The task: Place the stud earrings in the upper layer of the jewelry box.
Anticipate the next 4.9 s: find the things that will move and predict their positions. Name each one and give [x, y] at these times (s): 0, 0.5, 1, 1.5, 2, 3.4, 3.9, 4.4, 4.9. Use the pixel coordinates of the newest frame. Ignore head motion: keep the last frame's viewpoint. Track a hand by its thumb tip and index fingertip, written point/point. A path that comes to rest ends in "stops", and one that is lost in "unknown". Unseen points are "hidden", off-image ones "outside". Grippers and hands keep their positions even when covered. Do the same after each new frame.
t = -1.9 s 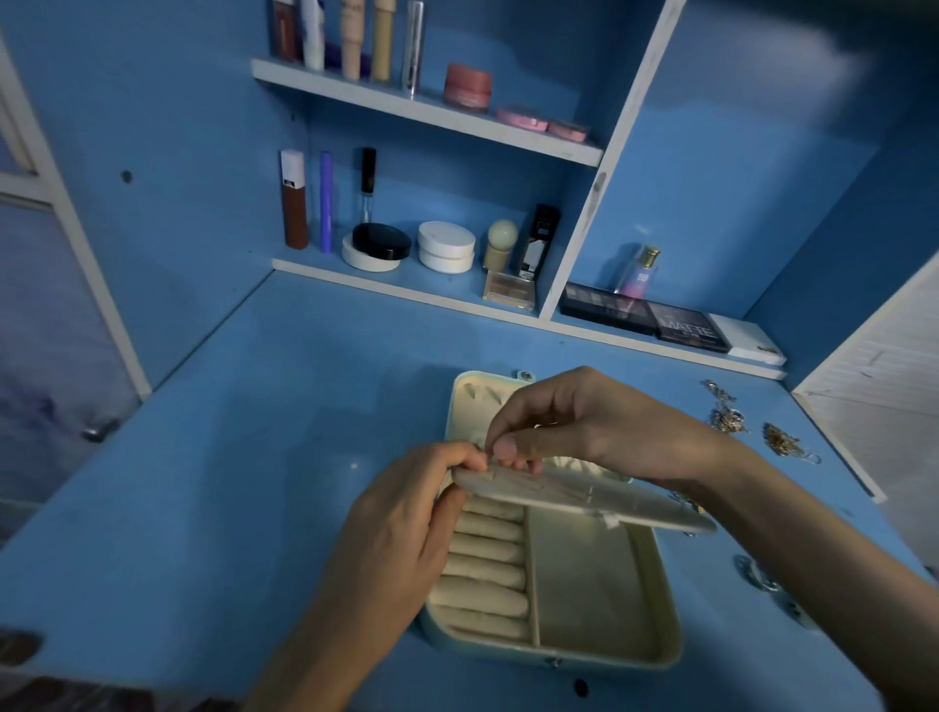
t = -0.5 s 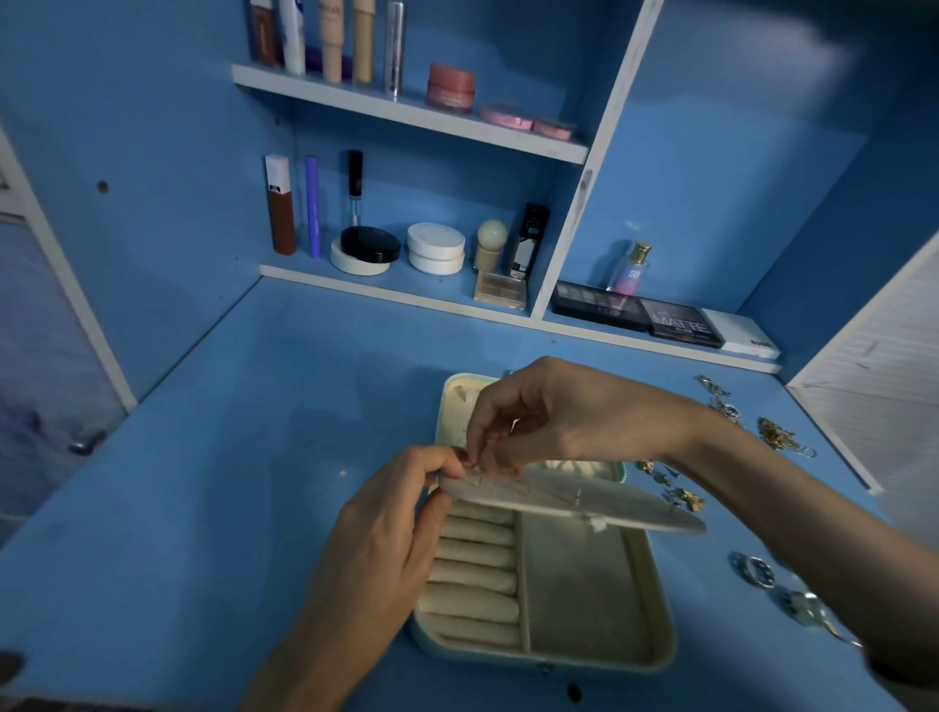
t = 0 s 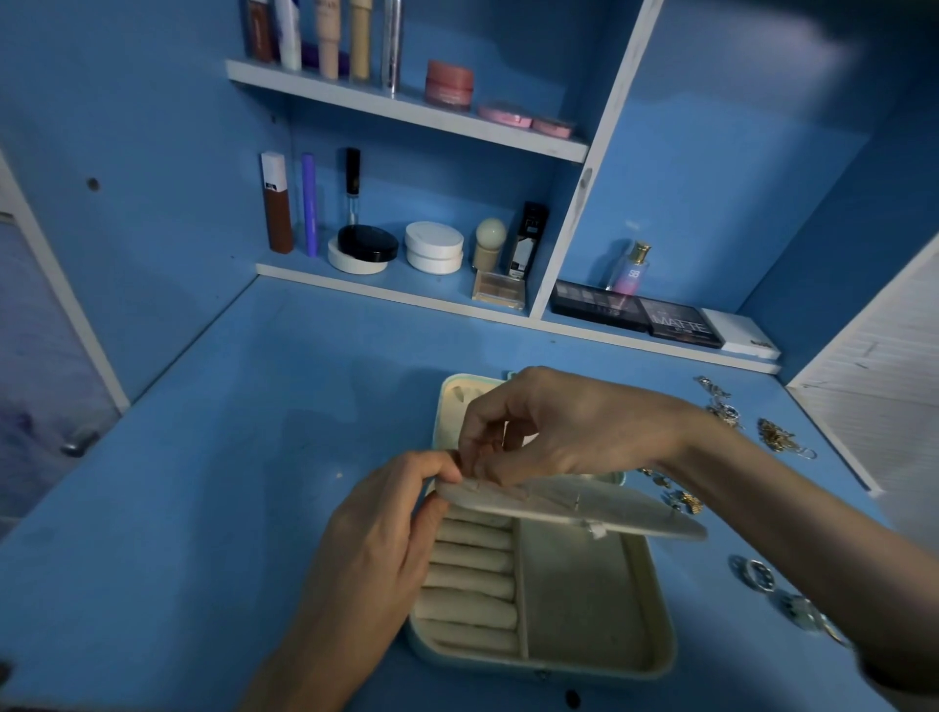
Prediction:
cream perforated earring panel of the jewelry box: [572, 505] [571, 507] [572, 498] [577, 457] [550, 415] [545, 410] stops
left hand: [447, 491]/[457, 473] [446, 491]/[458, 473] [453, 489]/[463, 475] [488, 446]/[490, 429] [474, 395]/[483, 388] [473, 390]/[480, 381] [465, 405]/[482, 376] stops
right hand: [478, 469]/[468, 479] [471, 474]/[470, 482] [487, 460]/[478, 462] [638, 400]/[619, 427] [687, 366]/[641, 422] [624, 427]/[604, 412] [665, 443]/[638, 419] [692, 473]/[669, 466] [644, 467]/[636, 444]

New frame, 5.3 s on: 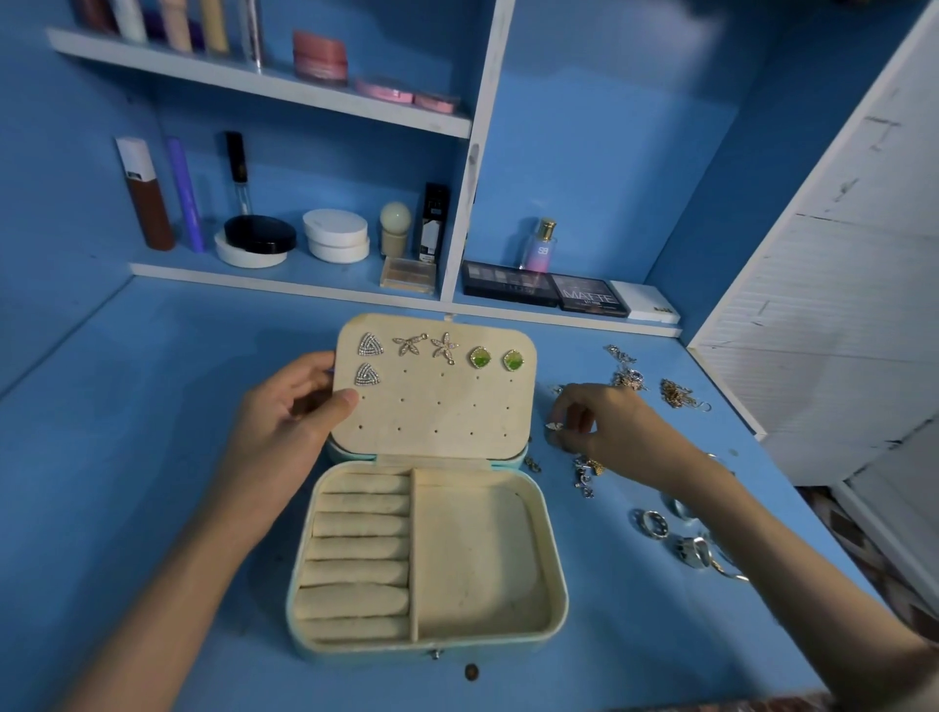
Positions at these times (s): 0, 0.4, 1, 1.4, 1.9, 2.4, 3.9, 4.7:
gold butterfly stud earring: [555, 427] [567, 432] [565, 430] [565, 430] [565, 430] [565, 430] [565, 435] [577, 419]
gold butterfly stud earring: [593, 467] [593, 467] [596, 463] [592, 459] [587, 453] stops
right hand: [550, 434]/[553, 429] [586, 426]/[573, 430] [589, 475]/[584, 457] [592, 473]/[595, 459] [587, 441]/[577, 438] [591, 439]/[570, 431] [569, 442]/[562, 430] [581, 425]/[566, 417]

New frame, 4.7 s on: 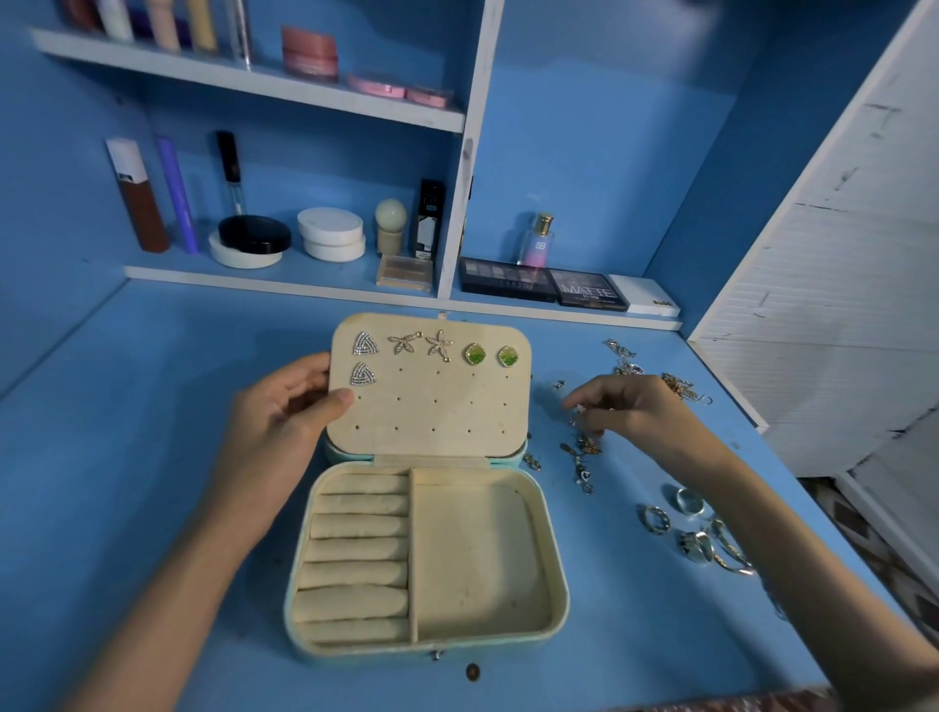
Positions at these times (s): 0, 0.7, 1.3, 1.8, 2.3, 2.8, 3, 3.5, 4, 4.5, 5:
gold butterfly stud earring: [577, 415] [560, 411] [555, 405] [556, 409] [550, 422] [546, 428] [540, 424] [446, 416] [386, 403] [382, 394] [392, 392]
right hand: [580, 421]/[566, 413] [560, 409]/[549, 394] [557, 412]/[547, 387] [555, 412]/[544, 390] [558, 420]/[544, 391] [553, 421]/[524, 401] [552, 417]/[518, 396] [458, 411]/[433, 384] [399, 395]/[377, 361] [398, 382]/[383, 339] [407, 379]/[393, 346]

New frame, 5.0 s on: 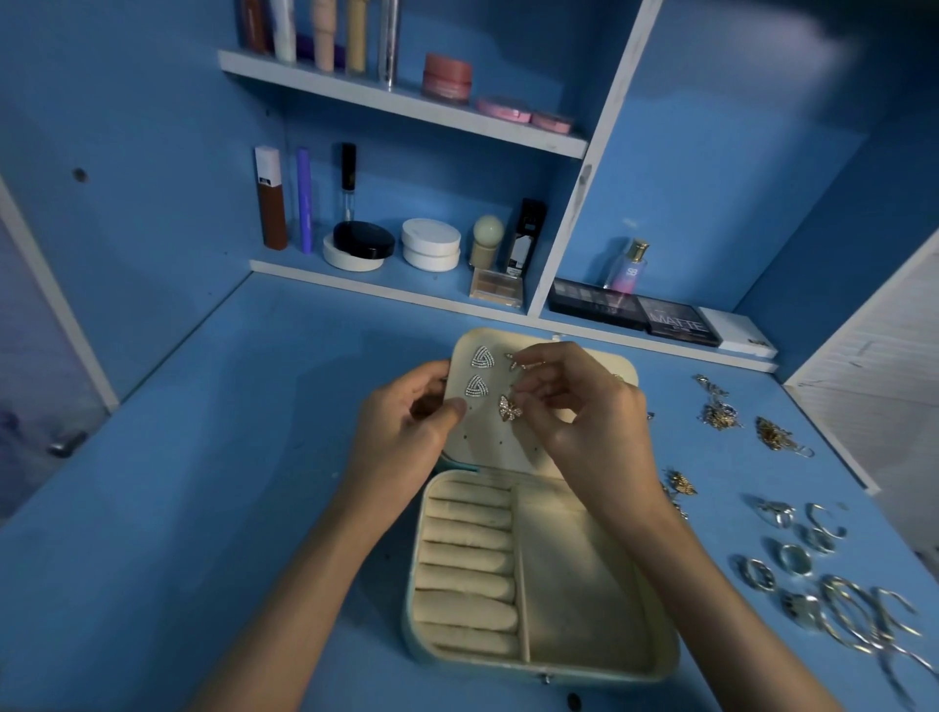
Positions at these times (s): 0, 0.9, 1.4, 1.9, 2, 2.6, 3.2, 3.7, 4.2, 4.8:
cream perforated earring panel of the jewelry box: [538, 407] [551, 406] [552, 409] [552, 408] [552, 408] [552, 413] [562, 419] stops
gold butterfly stud earring: [508, 408] [510, 414] [516, 414] [517, 414] [517, 415] [527, 416] [532, 422] stops
left hand: [468, 400]/[487, 370] [517, 397]/[482, 354] [523, 399]/[472, 368] [525, 405]/[483, 348] [520, 405]/[483, 348] [531, 405]/[492, 368] [534, 413]/[501, 371] stops
right hand: [517, 396]/[512, 363] [523, 397]/[523, 352] [532, 403]/[538, 336] [531, 399]/[541, 334] [533, 402]/[545, 333] [630, 406]/[622, 361] [697, 410]/[690, 410] [641, 431]/[642, 423] [646, 430]/[645, 433] [647, 433]/[645, 434]

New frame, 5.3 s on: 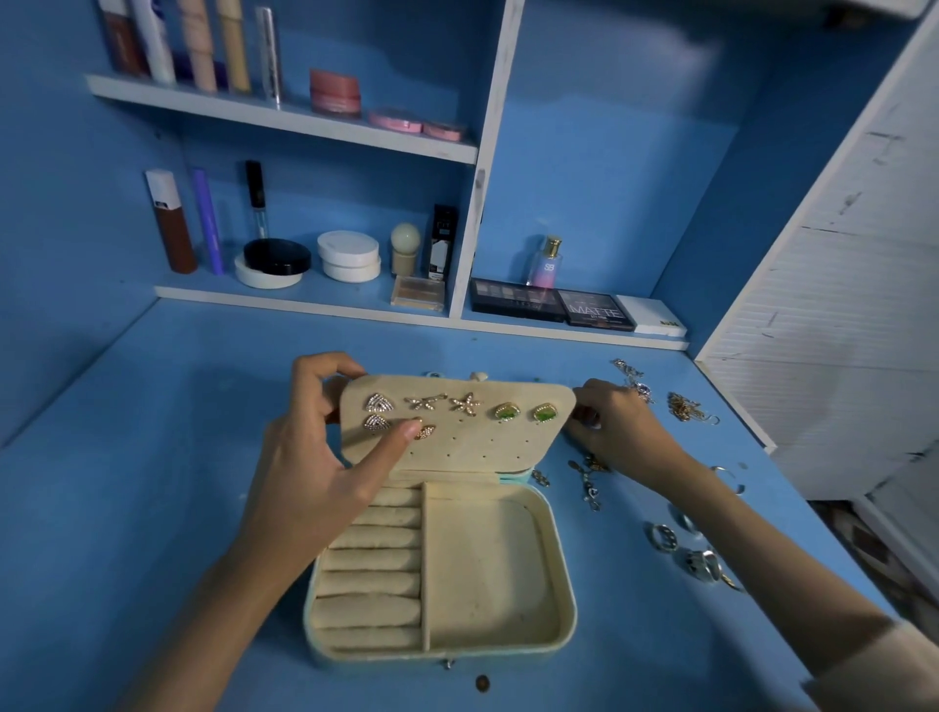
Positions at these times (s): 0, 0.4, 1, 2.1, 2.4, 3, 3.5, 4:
cream perforated earring panel of the jewelry box: [455, 426] [458, 468] [460, 473] [459, 473] [459, 473] [460, 474] stops
gold butterfly stud earring: [425, 432] [418, 478] hidden hidden hidden hidden hidden hidden
left hand: [424, 435]/[372, 381] [410, 483]/[358, 415] [408, 486]/[358, 420] [408, 482]/[358, 414] [408, 486]/[358, 416] [410, 485]/[359, 417] [399, 482]/[360, 423] [394, 480]/[358, 419]
right hand: [568, 420]/[565, 420] [566, 419]/[561, 417] [555, 389]/[536, 388] [569, 419]/[555, 413] [572, 425]/[559, 418] [566, 422]/[562, 421] [482, 407]/[481, 409] [420, 458]/[412, 459]

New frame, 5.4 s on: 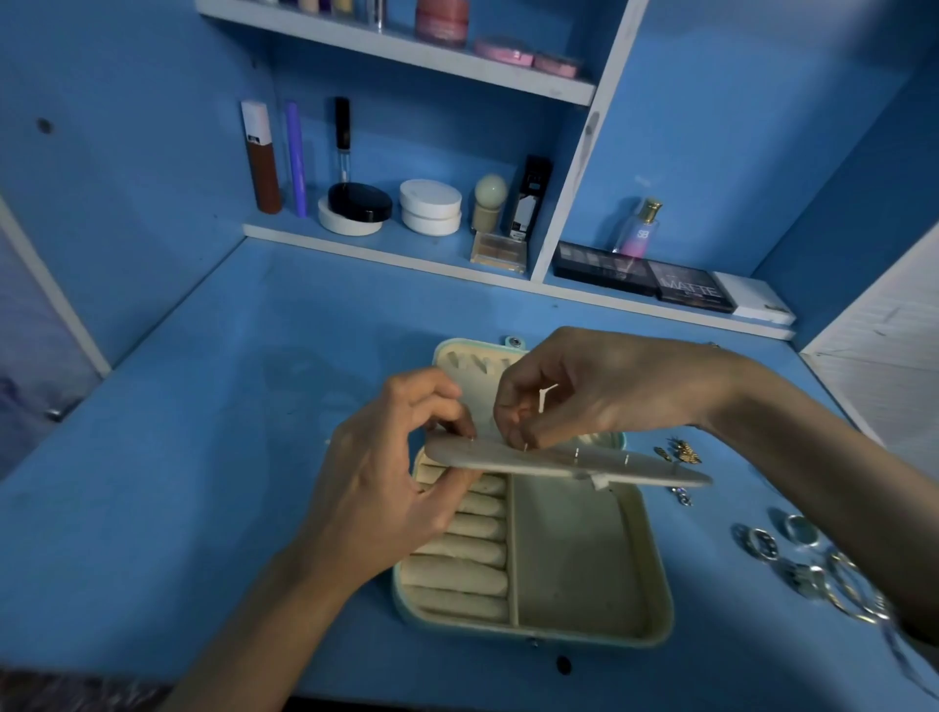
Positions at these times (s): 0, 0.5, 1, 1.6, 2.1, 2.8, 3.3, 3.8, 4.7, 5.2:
cream perforated earring panel of the jewelry box: [566, 461] [559, 401] [539, 371] stops
gold butterfly stud earring: hidden [516, 408] [504, 368] stops
gold butterfly stud earring: [685, 451] [685, 451] [685, 451] [685, 451] [688, 449] [699, 442] [698, 451] [693, 447] [688, 411] [594, 406]
left hand: [487, 445]/[458, 382] [521, 400]/[468, 304] [484, 345]/[467, 296] stops
right hand: [515, 441]/[515, 455] [651, 315]/[613, 352] [683, 326]/[626, 357] [700, 445]/[679, 444] [688, 451]/[677, 437] [705, 443]/[688, 413] [719, 447]/[688, 432] [695, 455]/[693, 449] [698, 405]/[698, 409] [605, 402]/[606, 401]

